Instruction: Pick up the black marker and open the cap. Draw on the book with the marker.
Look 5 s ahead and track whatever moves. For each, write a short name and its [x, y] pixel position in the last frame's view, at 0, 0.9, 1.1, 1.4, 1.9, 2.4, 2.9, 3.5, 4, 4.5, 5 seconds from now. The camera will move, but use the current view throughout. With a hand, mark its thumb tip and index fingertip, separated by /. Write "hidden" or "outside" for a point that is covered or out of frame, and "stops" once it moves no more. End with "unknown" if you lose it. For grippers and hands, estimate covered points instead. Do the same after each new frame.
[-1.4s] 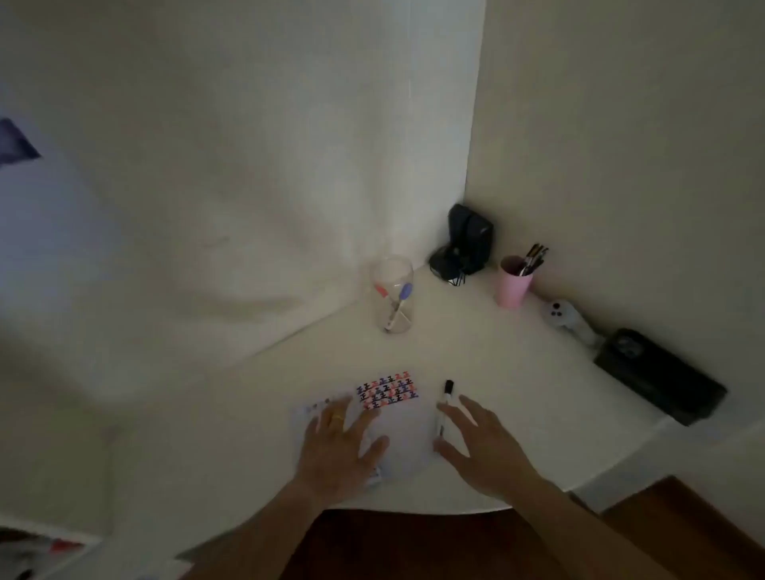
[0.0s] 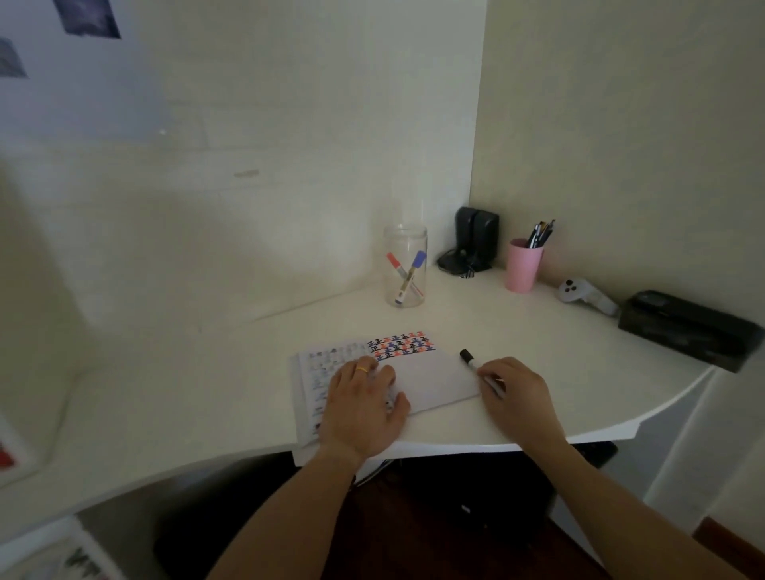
black whiteboard marker: [486, 378] [400, 297] [406, 303] [399, 308] [402, 302] [424, 290] [417, 332] [414, 334] [415, 334] [412, 335] [422, 328]
black marker cap: [466, 356] [372, 312] [376, 320] [374, 321] [369, 333] [364, 345] stops
left hand: [400, 394]/[389, 385] [377, 311]/[377, 310] [380, 319]/[379, 313] [374, 317]/[369, 333] [374, 313]/[364, 331] [371, 350]/[376, 343] stops
right hand: [489, 384]/[482, 378] [396, 291]/[390, 297] [393, 296]/[387, 307] [384, 307]/[380, 318] [391, 296]/[386, 308] [406, 291]/[399, 295] [391, 347]/[391, 346] [390, 347]/[391, 348] [392, 349]/[391, 349] [387, 350]/[389, 350] [395, 341]/[396, 342]

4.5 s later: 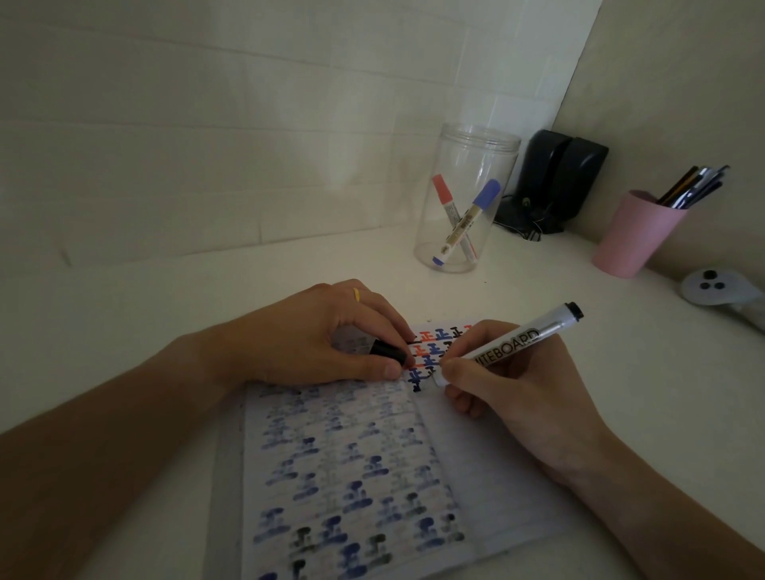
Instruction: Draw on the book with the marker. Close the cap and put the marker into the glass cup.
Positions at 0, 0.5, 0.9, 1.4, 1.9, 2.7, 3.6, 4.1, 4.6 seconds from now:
black whiteboard marker: [503, 347] [525, 334] [521, 280] [494, 274] [468, 285] [512, 331] [485, 311] [519, 244] [509, 65]
black marker cap: [387, 352] [387, 351] [389, 345] [374, 282] [387, 288] [502, 271] [449, 267] [482, 206] [542, 3]
left hand: [399, 369]/[414, 354] [399, 368]/[415, 350] [408, 352]/[418, 341] [389, 290]/[398, 269] [398, 299]/[410, 261] [422, 290]/[453, 223] [407, 302]/[425, 279] [427, 350]/[428, 344] [422, 339]/[423, 341]
right hand: [441, 368]/[448, 371] [458, 349]/[462, 355] [497, 258]/[484, 249] [500, 274]/[471, 269] [474, 284]/[460, 277] [525, 236]/[516, 334] [474, 301]/[461, 277] [509, 234]/[511, 197] [533, 56]/outside

